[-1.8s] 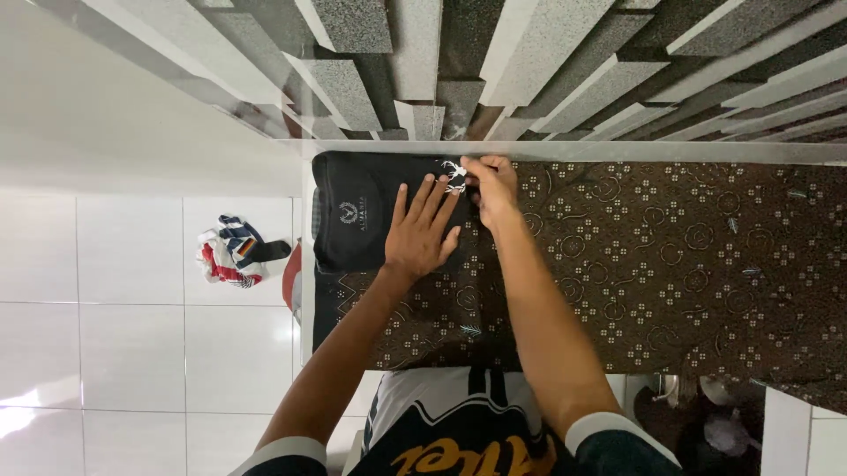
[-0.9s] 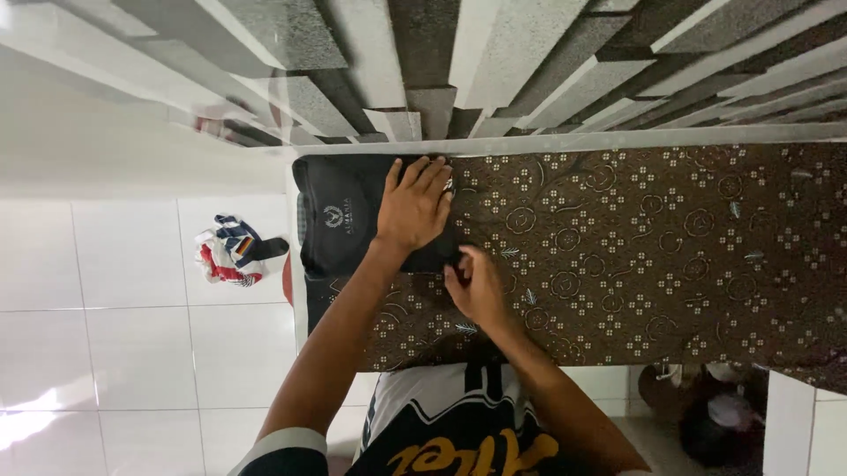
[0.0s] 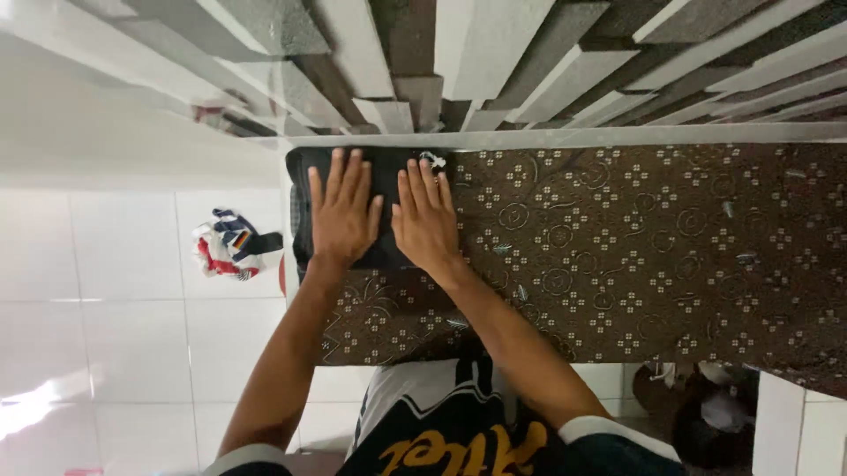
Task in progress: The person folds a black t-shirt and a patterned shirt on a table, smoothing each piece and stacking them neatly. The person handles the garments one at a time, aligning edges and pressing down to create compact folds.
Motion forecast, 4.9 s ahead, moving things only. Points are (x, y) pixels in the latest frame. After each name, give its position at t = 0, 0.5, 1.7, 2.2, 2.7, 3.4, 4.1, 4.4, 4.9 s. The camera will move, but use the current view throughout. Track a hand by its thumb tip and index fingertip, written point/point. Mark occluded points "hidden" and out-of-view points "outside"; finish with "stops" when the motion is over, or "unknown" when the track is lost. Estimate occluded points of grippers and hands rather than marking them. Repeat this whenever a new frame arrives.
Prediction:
left hand: (380, 194)/(370, 164) (384, 196)/(363, 162) (441, 226)/(428, 194) (445, 199)/(434, 169) (386, 232)/(379, 207) (315, 256)/(301, 253) (304, 252)/(298, 252) (315, 250)/(299, 245) (466, 251)/(455, 207)
right hand: (397, 202)/(400, 171) (399, 203)/(403, 170) (465, 171)/(457, 153) (465, 177)/(458, 163) (433, 256)/(453, 259) (431, 263)/(428, 255) (439, 259)/(432, 258) (441, 255)/(449, 243) (499, 256)/(505, 236)

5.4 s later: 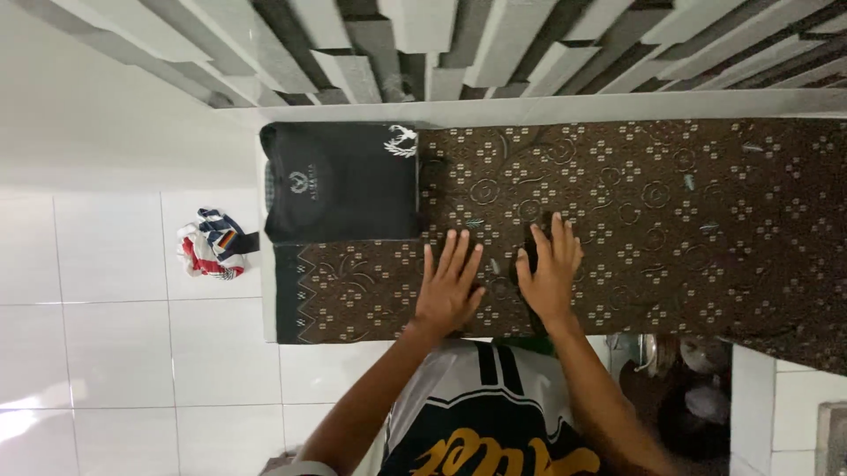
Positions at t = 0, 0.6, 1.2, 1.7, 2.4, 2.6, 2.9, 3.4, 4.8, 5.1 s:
purple, red and black number 3 jersey: hidden hidden outside outside outside outside outside (646, 255) (643, 233) (669, 228)
left hand: (481, 288)/(482, 245) (539, 258)/(512, 231) outside outside outside (719, 78)/(738, 55) (534, 172)/(545, 176) (520, 257)/(494, 233) (485, 257)/(473, 244) (520, 243)/(505, 226)
right hand: (523, 251)/(533, 226) (704, 256)/(725, 232) outside outside outside outside outside (685, 232)/(691, 172) (513, 234)/(511, 222) (551, 227)/(551, 217)

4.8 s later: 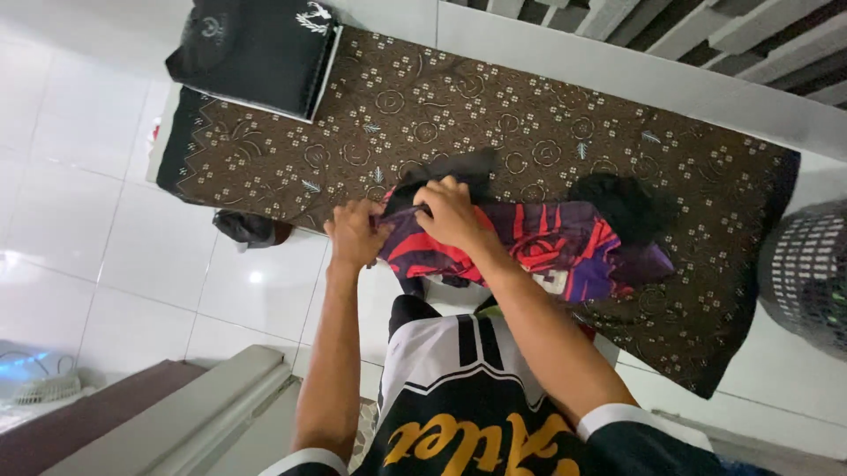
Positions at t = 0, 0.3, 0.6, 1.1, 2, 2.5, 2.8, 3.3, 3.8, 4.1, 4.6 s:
purple, red and black number 3 jersey: (523, 245) (532, 240) (540, 232) (521, 240) (688, 208) (643, 85) (660, 52) (676, 38) (548, 67) (451, 61) (516, 51)
left hand: (387, 230)/(379, 216) (412, 222)/(405, 204) (442, 229)/(449, 201) (464, 232)/(461, 173) (426, 89)/(416, 82) outside outside outside outside outside (330, 279)/(327, 253)
right hand: (418, 217)/(418, 205) (443, 216)/(444, 205) (476, 234)/(467, 207) (519, 230)/(511, 214) outside outside outside outside outside outside outside

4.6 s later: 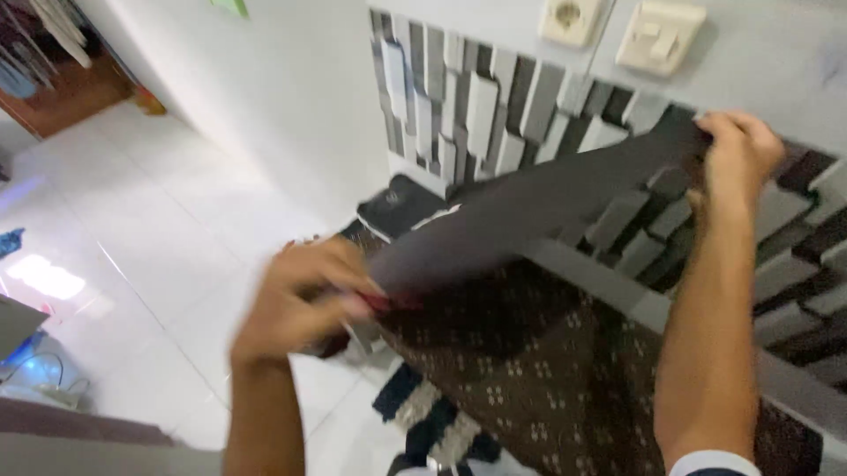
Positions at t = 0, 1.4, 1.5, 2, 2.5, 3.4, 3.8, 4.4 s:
purple, red and black number 3 jersey: (529, 218) (529, 312) (528, 315) (528, 315) (513, 324) (489, 300) stops
left hand: (371, 309)/(375, 295) (571, 441)/(577, 435) (549, 425)/(553, 403) (469, 305)/(461, 295) (448, 211)/(428, 201) (434, 215)/(435, 212) (435, 228)/(427, 221) (452, 240)/(438, 225)
right hand: (701, 119)/(707, 117) (576, 371)/(580, 346) (595, 374)/(598, 353) (607, 357)/(622, 334) (606, 359)/(617, 338) (568, 297)/(567, 288) (519, 265)/(522, 259) (559, 296)/(564, 282)

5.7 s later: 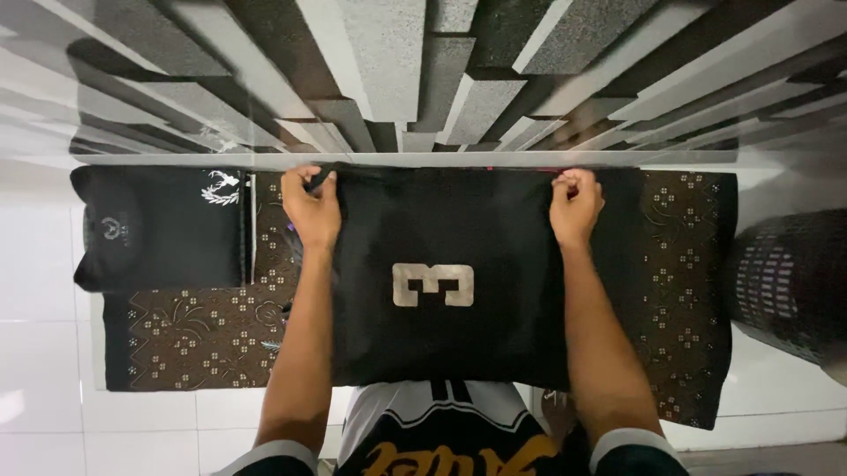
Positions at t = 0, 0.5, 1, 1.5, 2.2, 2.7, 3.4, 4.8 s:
purple, red and black number 3 jersey: (463, 275) (474, 268) (474, 268) (474, 268) (474, 268) (474, 268) (487, 265) (487, 277)
left hand: (330, 174)/(315, 172) (382, 212)/(349, 192) (369, 201)/(330, 186) (407, 235)/(377, 207) (360, 275)/(336, 248) (442, 311)/(433, 276) (327, 336)/(280, 351) (314, 303)/(304, 281)
right hand: (565, 179)/(566, 175) (471, 226)/(463, 202) (498, 263)/(488, 239) (505, 280)/(499, 251) (584, 264)/(600, 235) (446, 300)/(439, 272) (613, 342)/(660, 325) (642, 297)/(641, 298)

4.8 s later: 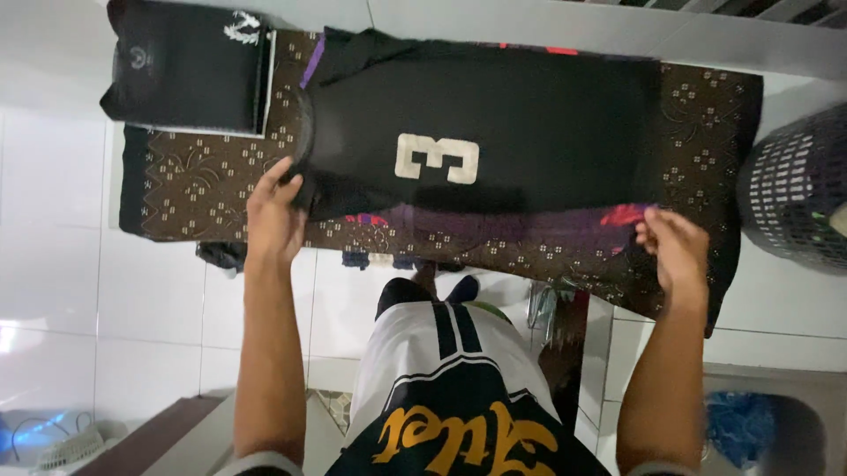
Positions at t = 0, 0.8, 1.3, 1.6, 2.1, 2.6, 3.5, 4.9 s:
purple, red and black number 3 jersey: (476, 148) (465, 129) (471, 126) (468, 128) (463, 119) (473, 134) (474, 137) (477, 122)
left hand: (299, 180)/(291, 159) (321, 101)/(306, 85) (328, 138)/(305, 124) (310, 130)/(300, 128) (301, 155)/(277, 153) (302, 196)/(284, 170) (306, 195)/(280, 177) (394, 182)/(360, 153)
right hand: (646, 212)/(645, 214) (642, 177)/(645, 174) (630, 170)/(636, 173) (649, 177)/(654, 170) (606, 212)/(655, 182) (638, 237)/(654, 226) (639, 182)/(649, 166) (587, 175)/(610, 148)

